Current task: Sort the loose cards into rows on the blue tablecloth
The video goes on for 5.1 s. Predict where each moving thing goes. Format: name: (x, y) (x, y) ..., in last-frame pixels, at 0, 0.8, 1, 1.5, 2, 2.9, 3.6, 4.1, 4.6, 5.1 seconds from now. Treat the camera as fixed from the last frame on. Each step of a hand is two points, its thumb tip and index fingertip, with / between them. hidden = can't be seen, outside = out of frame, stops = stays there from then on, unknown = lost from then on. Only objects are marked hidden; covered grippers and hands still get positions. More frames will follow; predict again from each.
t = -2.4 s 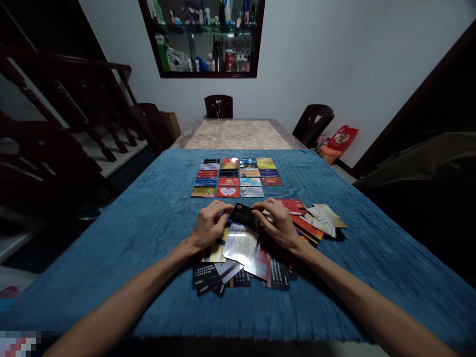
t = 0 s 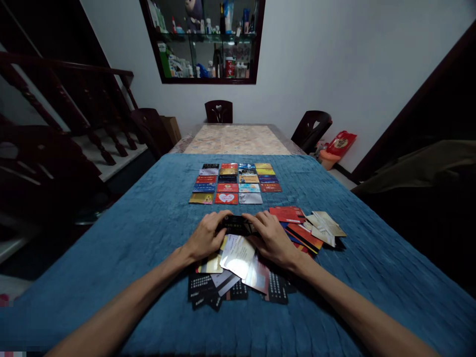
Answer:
black card with gold lettering: (238, 224) (249, 214) (259, 211) (274, 194) stops
red card with gold emblem: (286, 213) (286, 213) (286, 213) (286, 213) (286, 213) (286, 213) (286, 213) (286, 213) (287, 219) (287, 224)
left hand: (223, 229)/(233, 216) (236, 225)/(245, 205) (245, 221)/(255, 202) (264, 202)/(266, 193) (268, 199)/(269, 194) (268, 201)/(270, 198) (267, 200)/(271, 202) (281, 220)/(279, 214) (279, 227)/(273, 225) (276, 233)/(270, 231)
right hand: (250, 234)/(241, 216) (260, 223)/(254, 205) (268, 220)/(262, 201) (282, 201)/(277, 188) (283, 198)/(280, 192) (284, 201)/(279, 197) (284, 201)/(280, 198) (284, 205)/(280, 203) (283, 216)/(280, 215) (285, 220)/(282, 221)

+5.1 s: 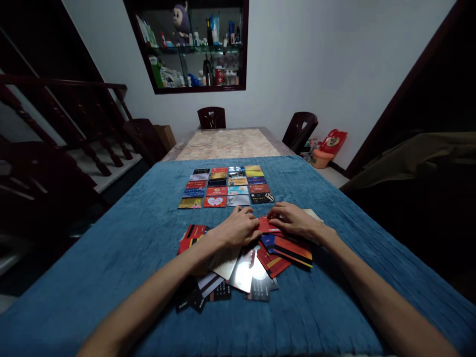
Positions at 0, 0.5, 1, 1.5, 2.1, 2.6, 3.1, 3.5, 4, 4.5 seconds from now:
red card with gold emblem: (267, 224) (264, 221) (259, 216) (258, 214) (256, 210) (253, 197) (256, 207) (243, 195) (218, 188) (217, 190)
right hand: (270, 220)/(268, 221) (269, 210)/(270, 223) (269, 219)/(265, 219) (269, 218)/(261, 208) (264, 217)/(259, 203) (266, 204)/(258, 185) (264, 214)/(259, 198) (251, 203)/(247, 189) (229, 192)/(226, 188) (227, 195)/(224, 191)

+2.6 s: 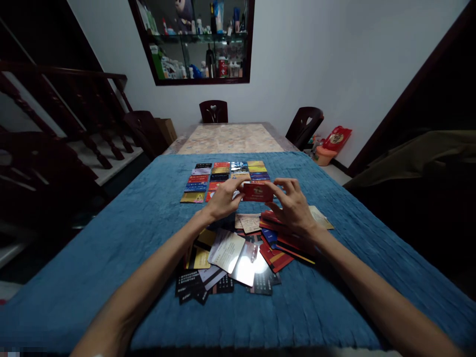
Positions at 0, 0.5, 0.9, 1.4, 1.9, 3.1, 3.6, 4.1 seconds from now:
red card with gold emblem: (257, 191) (259, 202) (246, 190) (220, 182) (219, 184) stops
left hand: (240, 194)/(252, 180) (246, 209)/(257, 194) (233, 198)/(243, 186) (214, 187)/(218, 182) (212, 190)/(216, 186) (213, 190)/(216, 189) (213, 190)/(216, 190) (216, 187)/(219, 186)
right hand: (269, 199)/(262, 180) (267, 209)/(262, 193) (254, 198)/(250, 184) (232, 186)/(228, 183) (229, 189)/(226, 186) (228, 190)/(226, 187) (229, 190)/(226, 186) (248, 188)/(242, 184)

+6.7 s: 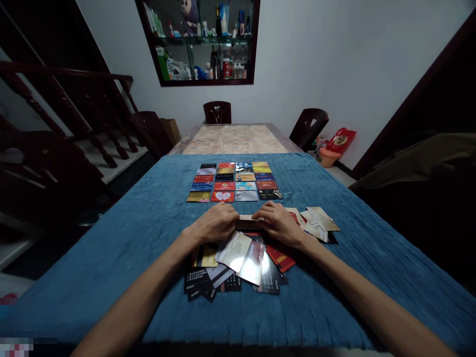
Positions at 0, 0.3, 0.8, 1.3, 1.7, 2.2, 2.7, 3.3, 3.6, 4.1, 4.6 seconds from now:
beige card: (247, 219) (247, 217) (247, 214) (248, 215) (250, 212) (256, 213) (249, 214) (246, 216) (245, 213) (245, 212) (245, 209)
left hand: (233, 221)/(235, 225) (230, 215)/(241, 213) (230, 215)/(242, 209) (229, 215)/(237, 214) (235, 218)/(239, 218) (231, 217)/(242, 210) (242, 219)/(246, 213) (231, 218)/(240, 211) (229, 215)/(238, 208) (229, 214)/(238, 206) (231, 216)/(239, 203)
right hand: (257, 221)/(251, 221) (258, 218)/(253, 219) (259, 220)/(253, 214) (260, 220)/(257, 219) (262, 211)/(259, 212) (260, 209)/(255, 209) (251, 215)/(248, 215) (257, 218)/(250, 211) (258, 219)/(250, 209) (255, 217)/(249, 204) (257, 214)/(250, 201)

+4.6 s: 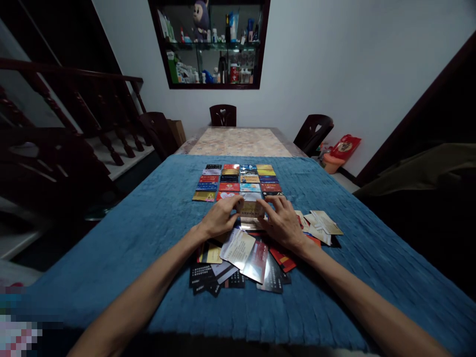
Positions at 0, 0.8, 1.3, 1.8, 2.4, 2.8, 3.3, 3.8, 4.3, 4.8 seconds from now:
beige card: (251, 208) (212, 202) (194, 207) (194, 208) (194, 208) (194, 208) (191, 210) stops
plain red card: hidden (200, 239) (200, 239) (200, 239) (200, 239) (200, 239) (200, 239) (200, 239) (221, 248) (220, 244)
bunch of silver and yellow cards: (239, 249) (239, 249) (239, 249) (239, 249) (239, 249) (239, 249) (237, 253) (244, 256) (250, 259) (249, 262)
left hand: (236, 215)/(245, 203) (205, 209)/(213, 196) (189, 213)/(197, 205) (189, 214)/(197, 207) (189, 213)/(196, 209) (190, 210)/(197, 206) (202, 220)/(209, 219) (209, 235)/(219, 227) (217, 249)/(228, 234) (223, 264)/(224, 239)
right hand: (262, 214)/(255, 201) (226, 211)/(224, 199) (209, 214)/(210, 205) (208, 214)/(210, 210) (207, 214)/(210, 210) (210, 215)/(210, 207) (205, 276)/(198, 242) (224, 273)/(217, 243) (238, 243)/(236, 244) (235, 239)/(225, 231)

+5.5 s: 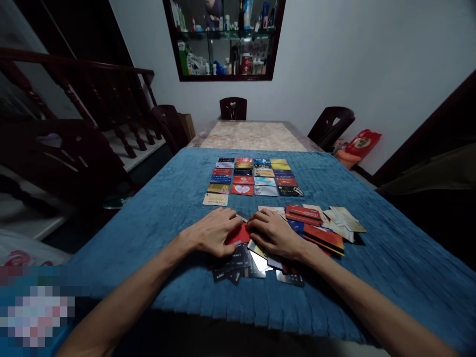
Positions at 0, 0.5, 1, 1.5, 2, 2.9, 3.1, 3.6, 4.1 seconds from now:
plain red card: (239, 234) (239, 230) (237, 218) (239, 216) (244, 211) (255, 208) (246, 208) (247, 214) (245, 210)
left hand: (235, 244)/(236, 234) (232, 235)/(229, 237) (224, 215)/(230, 220) (222, 214)/(227, 219) (228, 211)/(235, 215) (236, 213)/(242, 208) (233, 212)/(239, 199) (234, 212)/(241, 198) (232, 210)/(237, 205)
right hand: (249, 234)/(246, 233) (247, 233)/(241, 226) (250, 219)/(247, 221) (253, 220)/(247, 216) (253, 221)/(249, 217) (259, 215)/(251, 215) (259, 214)/(255, 218) (261, 211)/(258, 215) (257, 214)/(254, 203)

